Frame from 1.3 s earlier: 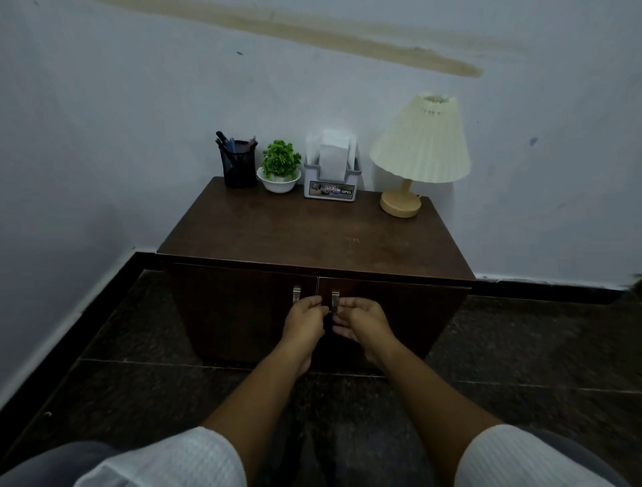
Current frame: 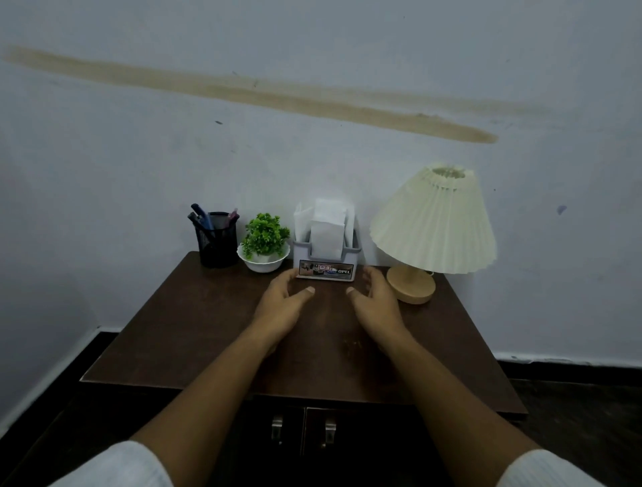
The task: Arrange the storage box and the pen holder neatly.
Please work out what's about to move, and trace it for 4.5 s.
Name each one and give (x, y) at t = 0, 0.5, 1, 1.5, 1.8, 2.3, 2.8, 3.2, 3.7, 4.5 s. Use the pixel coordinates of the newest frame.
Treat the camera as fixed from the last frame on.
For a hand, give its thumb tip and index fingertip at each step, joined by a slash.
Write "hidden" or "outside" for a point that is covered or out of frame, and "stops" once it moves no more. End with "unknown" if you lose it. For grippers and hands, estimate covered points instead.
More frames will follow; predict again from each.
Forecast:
left hand: (311, 287)/(300, 267) (319, 272)/(310, 255) (308, 277)/(306, 262) (255, 269)/(246, 248) (255, 271)/(248, 248) (223, 266)/(216, 250) (206, 262)/(204, 244) (210, 260)/(212, 242) (249, 299)/(241, 277) (414, 309)/(393, 279)
right hand: (348, 290)/(358, 267) (342, 289)/(357, 258) (347, 284)/(357, 269) (264, 296)/(272, 267) (263, 294)/(273, 259) (244, 303)/(250, 271) (207, 282)/(231, 248) (210, 282)/(229, 248) (274, 318)/(281, 290) (411, 309)/(427, 287)

